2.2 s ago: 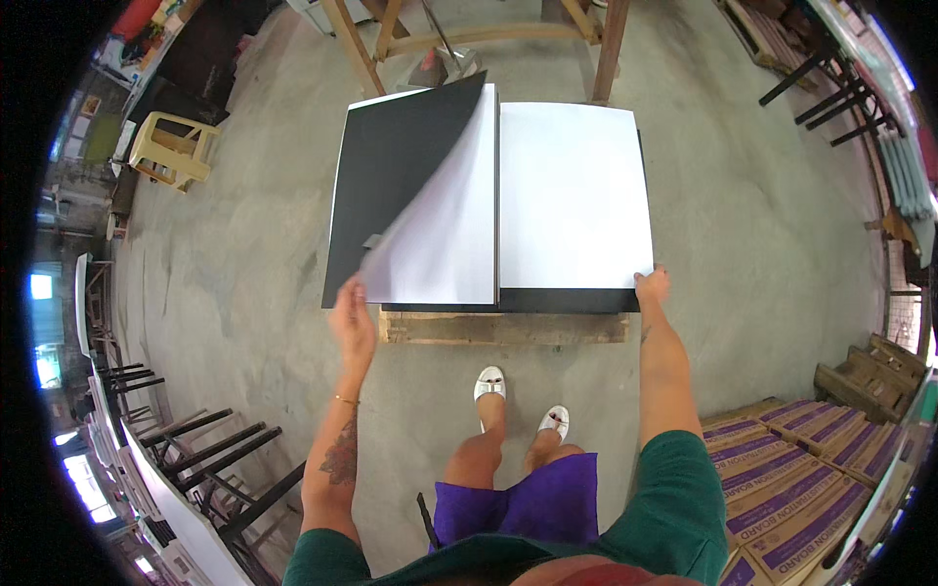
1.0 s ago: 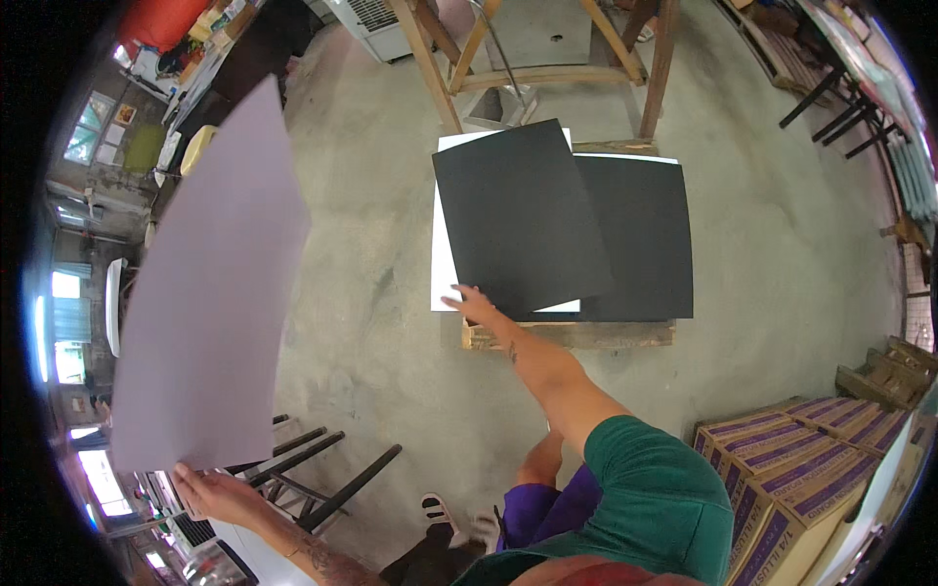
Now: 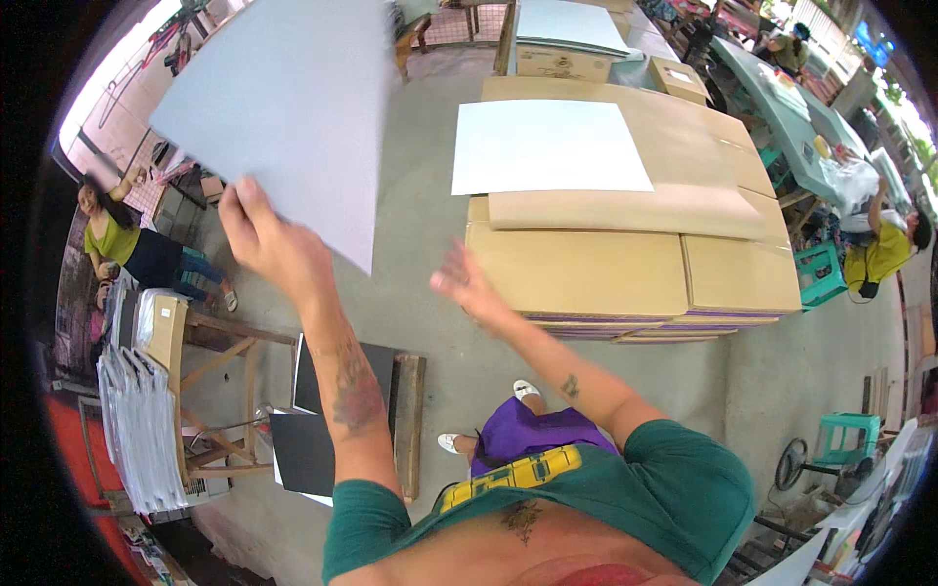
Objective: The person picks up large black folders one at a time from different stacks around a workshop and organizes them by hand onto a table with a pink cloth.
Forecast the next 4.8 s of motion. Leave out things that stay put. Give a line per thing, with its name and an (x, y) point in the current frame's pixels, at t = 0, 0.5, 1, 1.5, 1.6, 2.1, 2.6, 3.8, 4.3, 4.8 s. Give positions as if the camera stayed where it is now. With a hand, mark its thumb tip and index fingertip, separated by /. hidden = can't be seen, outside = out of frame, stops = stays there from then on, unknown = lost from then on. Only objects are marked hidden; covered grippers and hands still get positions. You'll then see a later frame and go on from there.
black and white board sheet: (293, 117) (496, 66) (588, 157) (565, 160) (565, 160) (565, 160) hidden hidden hidden hidden
black and white board sheet: (303, 451) (303, 451) (303, 451) (303, 451) (303, 451) (303, 451) (315, 457) (325, 473) stops
left hand: (241, 185)/(249, 172) (479, 72)/(480, 65) (556, 191)/(552, 186) (403, 451)/(390, 438) (404, 484)/(388, 476) (390, 456)/(379, 466) (369, 475)/(364, 485) (407, 423)/(409, 433) (391, 407)/(410, 409) (410, 410)/(421, 410)
right hand: (434, 278)/(455, 242) (514, 192)/(500, 195) (537, 184)/(522, 173) (454, 235)/(443, 235) (429, 287)/(420, 292) (410, 374)/(419, 381) (387, 359)/(398, 363) (382, 354)/(391, 351) (375, 361)/(386, 350) (430, 369)/(441, 371)

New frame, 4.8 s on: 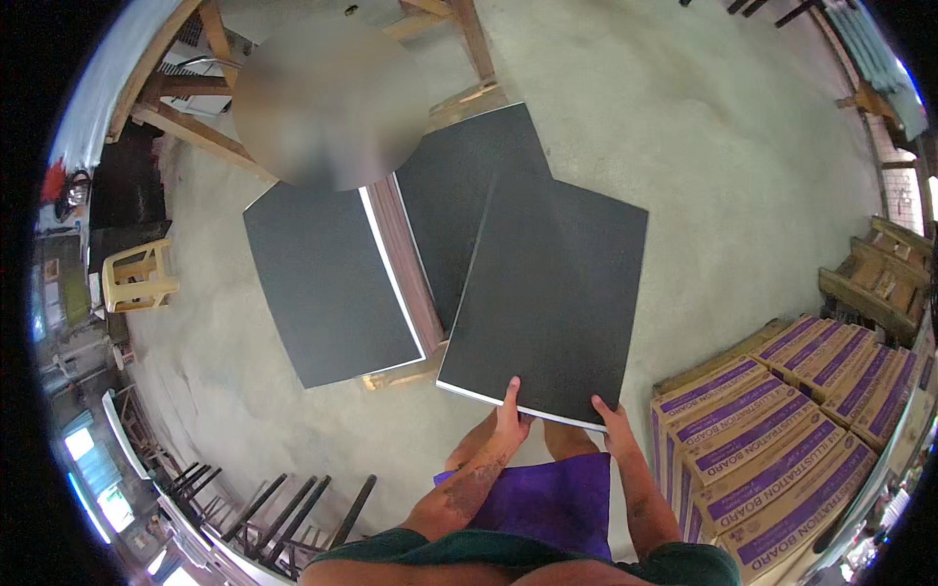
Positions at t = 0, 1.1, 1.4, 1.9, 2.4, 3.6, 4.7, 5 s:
stack of black boards: (550, 300) (331, 549) outside outside outside outside stops
right hand: (599, 396)/(595, 392) (595, 379)/(524, 372) (345, 514)/(325, 511) outside outside outside outside outside

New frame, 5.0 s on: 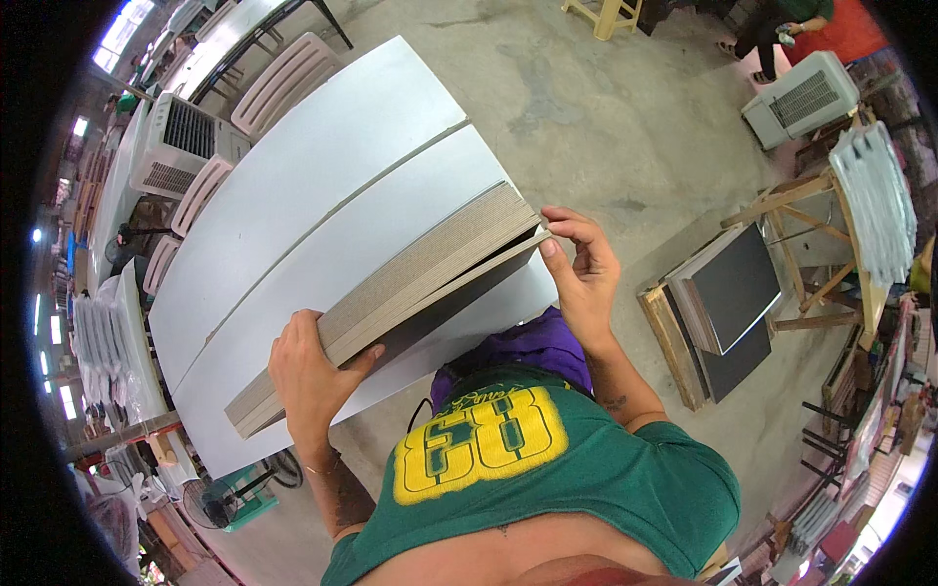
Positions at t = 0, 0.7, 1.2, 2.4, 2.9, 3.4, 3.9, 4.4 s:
left hand: (373, 351)/(321, 328) (370, 346)/(318, 324) (369, 344)/(317, 321) (372, 351)/(321, 324) (371, 350)/(319, 323) (370, 347)/(317, 319) (371, 347)/(318, 321) (372, 351)/(261, 275)
right hand: (542, 244)/(547, 226) (540, 243)/(548, 225) (533, 240)/(540, 207) (526, 228)/(531, 206) (528, 235)/(535, 212) (528, 238)/(534, 211) (526, 240)/(535, 211) (520, 241)/(532, 212)

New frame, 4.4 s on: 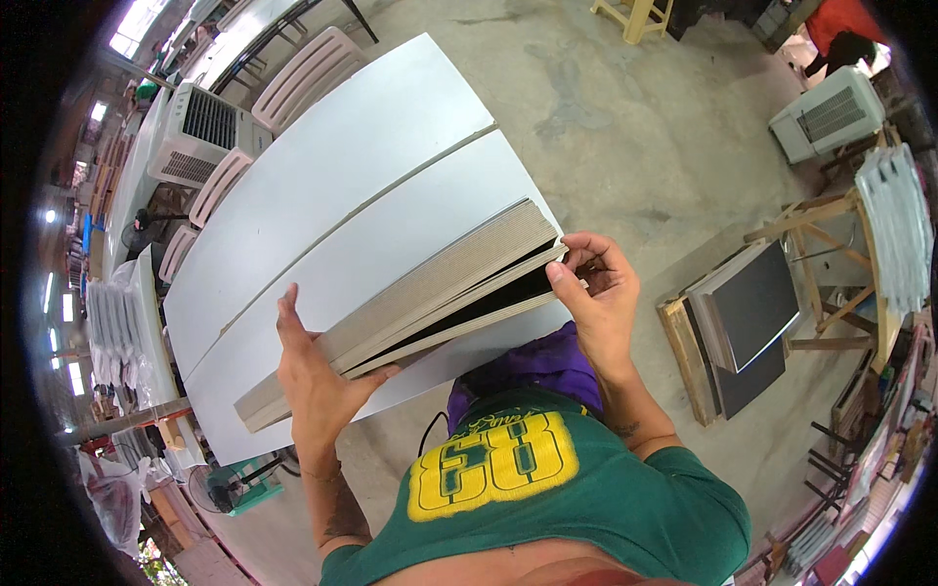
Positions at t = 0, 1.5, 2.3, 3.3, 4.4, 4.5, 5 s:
left hand: (390, 368)/(277, 291) (385, 361)/(283, 285) (388, 361)/(284, 282) (389, 361)/(283, 282) (390, 356)/(284, 277) (390, 356)/(286, 278) (390, 362)/(306, 274)
right hand: (549, 269)/(563, 239) (552, 271)/(556, 225) (553, 266)/(553, 214) (554, 264)/(553, 222) (546, 261)/(546, 212) (545, 260)/(547, 213) (546, 260)/(554, 239)

